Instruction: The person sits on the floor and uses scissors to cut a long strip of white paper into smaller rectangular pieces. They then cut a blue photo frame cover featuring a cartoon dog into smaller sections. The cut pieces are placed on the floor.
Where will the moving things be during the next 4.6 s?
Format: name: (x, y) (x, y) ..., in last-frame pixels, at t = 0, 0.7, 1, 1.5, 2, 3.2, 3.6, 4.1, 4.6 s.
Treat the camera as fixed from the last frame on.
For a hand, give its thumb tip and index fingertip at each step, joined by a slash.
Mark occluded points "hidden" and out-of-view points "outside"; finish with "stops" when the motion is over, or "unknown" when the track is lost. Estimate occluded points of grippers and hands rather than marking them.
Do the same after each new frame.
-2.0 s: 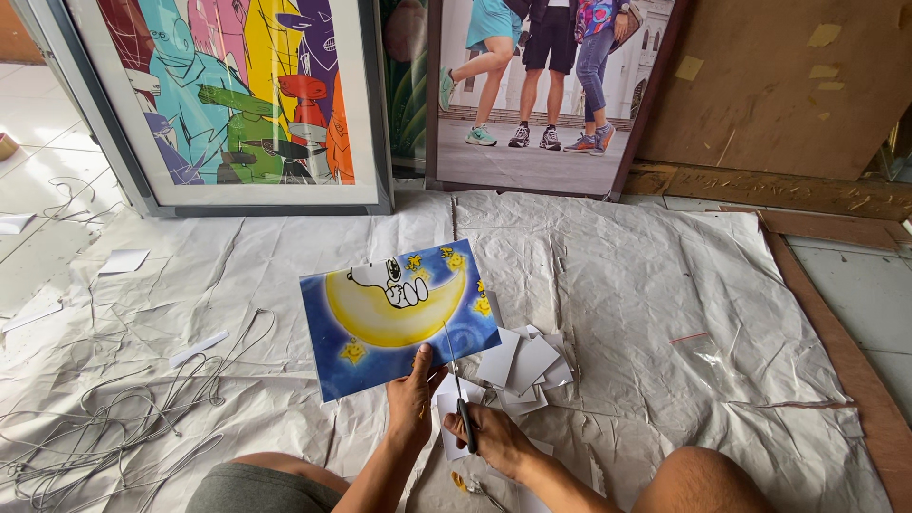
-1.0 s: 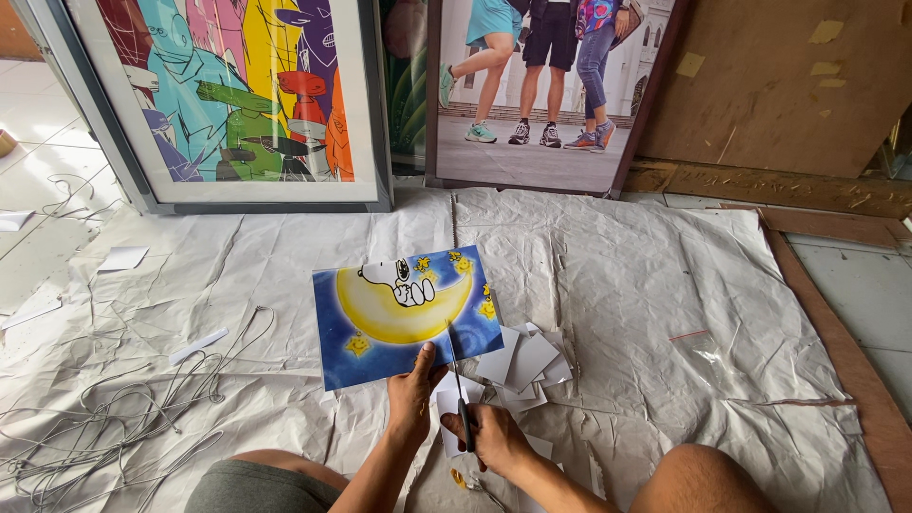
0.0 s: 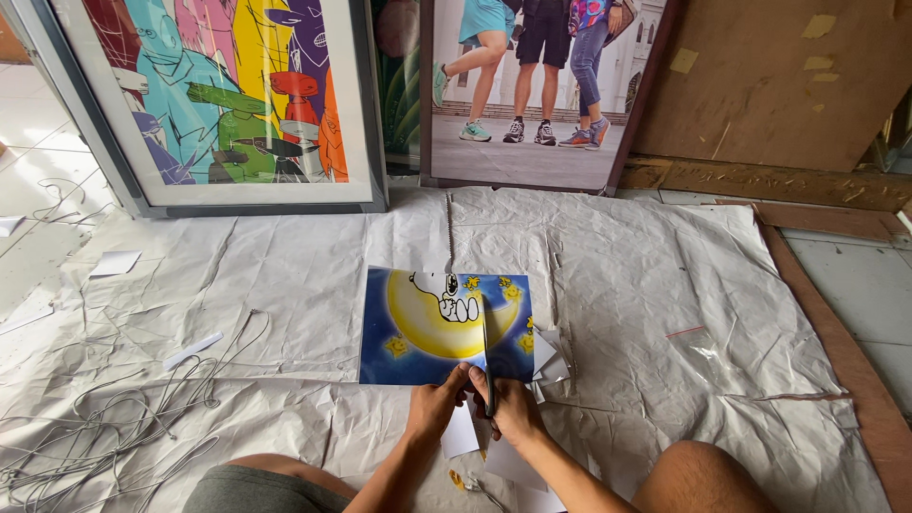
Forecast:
black-handled scissors: (489, 376) (506, 360) (530, 342) (474, 400) (466, 402) (477, 391) (490, 378) (502, 373) (512, 370)
blue cartoon dog photo frame cover: (445, 328) (435, 329) (459, 315) (389, 304) (439, 309) (465, 324) (483, 331) (497, 341) (498, 347)
blue cut strip with yellow stars: hidden (527, 345) (522, 363) (522, 363) (522, 363) (522, 363) hidden hidden hidden
left hand: (466, 364)/(466, 396) (478, 370)/(464, 408) (441, 352)/(445, 359) (392, 342)/(391, 341) (436, 349)/(446, 365) (458, 361)/(463, 369) (470, 369)/(470, 388) (482, 383)/(479, 391) (487, 388)/(487, 407)
right hand: (470, 368)/(483, 415) (484, 366)/(488, 380) (504, 354)/(507, 356) (455, 405)/(461, 428) (445, 406)/(461, 432) (458, 387)/(474, 428) (470, 369)/(483, 413) (487, 363)/(491, 397) (496, 354)/(508, 394)

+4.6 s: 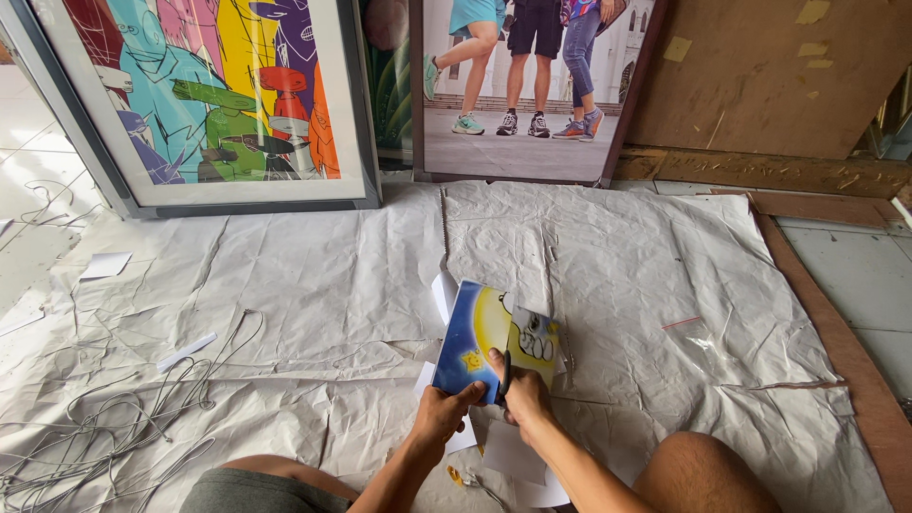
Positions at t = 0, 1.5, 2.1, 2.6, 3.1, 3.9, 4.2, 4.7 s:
black-handled scissors: (506, 365) (540, 330) (534, 335) (543, 334) (529, 339) (532, 334) (524, 344) (517, 356)
blue cartoon dog photo frame cover: (492, 342) (473, 330) (496, 360) (505, 371) (494, 367) (481, 353) (483, 360) (479, 361)
left hand: (482, 383)/(482, 403) (471, 362)/(450, 341) (471, 360)/(447, 335) (478, 389)/(478, 368) (487, 367)/(486, 349) (471, 359)/(470, 337) (480, 360)/(477, 348) (488, 369)/(486, 359)
right hand: (490, 350)/(502, 389) (512, 357)/(530, 325) (511, 359)/(528, 340) (524, 368)/(543, 348) (504, 365)/(510, 332) (507, 361)/(522, 331) (497, 368)/(505, 346) (489, 371)/(489, 345)

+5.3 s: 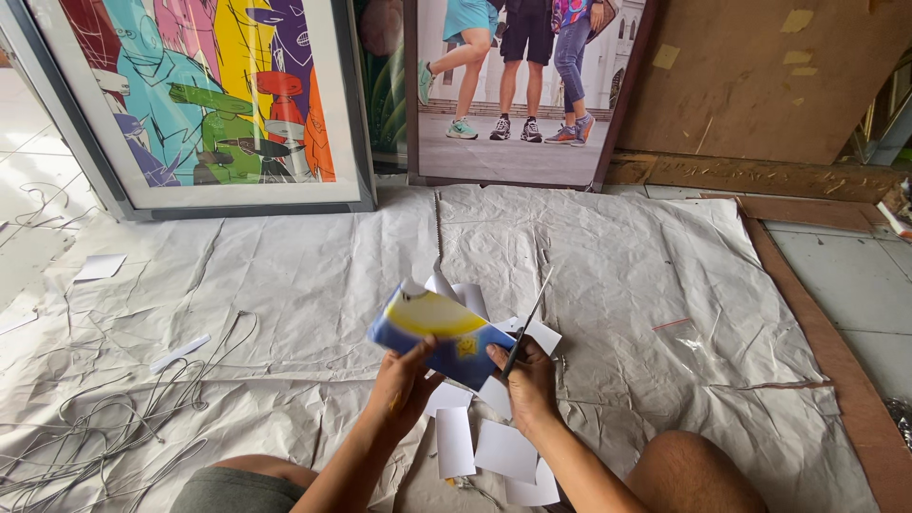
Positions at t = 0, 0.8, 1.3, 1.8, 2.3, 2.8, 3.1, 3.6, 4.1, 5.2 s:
black-handled scissors: (520, 338) (452, 401) (457, 394) (457, 396) (455, 396) (464, 388) (478, 377) (497, 358) (454, 403) (453, 393)
blue cartoon dog photo frame cover: (439, 333) (405, 327) (419, 328) (420, 329) (421, 331) (432, 338) (450, 346) (445, 343) (417, 318) (437, 325)
left hand: (433, 337)/(438, 324) (410, 342)/(412, 343) (422, 343)/(424, 341) (423, 344)/(422, 338) (423, 345)/(423, 345) (435, 352)/(435, 356) (451, 362)/(457, 357) (450, 355)/(448, 351) (403, 345)/(401, 338) (423, 349)/(424, 350)
right hand: (488, 348)/(497, 339) (431, 408)/(446, 430) (438, 394)/(445, 419) (439, 394)/(451, 427) (437, 398)/(453, 433) (448, 386)/(463, 427) (460, 370)/(482, 407) (471, 368)/(479, 377) (432, 404)/(440, 429) (436, 392)/(444, 422)

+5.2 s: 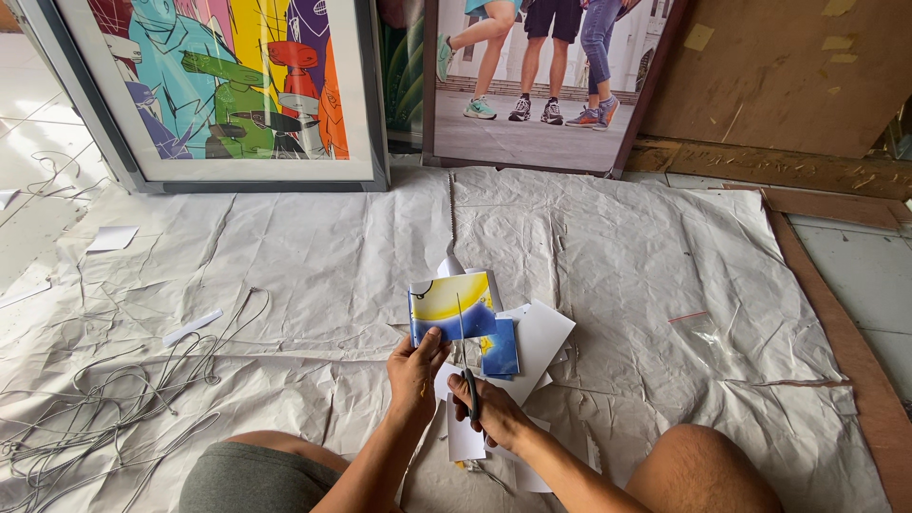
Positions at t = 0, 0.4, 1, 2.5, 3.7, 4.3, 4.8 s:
black-handled scissors: (467, 376) (464, 376) (480, 366) (475, 383) (477, 373) (475, 384) (486, 382)
blue cartoon dog photo frame cover: (452, 308) (449, 308) (466, 321) (418, 304) (443, 330) (443, 383) (445, 392)
left hand: (437, 331)/(437, 332) (434, 331)/(434, 330) (455, 342)/(457, 345) (422, 324)/(416, 323) (445, 348)/(445, 341) (444, 347)/(436, 312) (390, 311)/(398, 306)
right hand: (450, 375)/(457, 405) (446, 382)/(464, 419) (460, 364)/(474, 402) (460, 394)/(473, 416) (459, 381)/(480, 413) (463, 407)/(491, 420) (478, 402)/(508, 409)

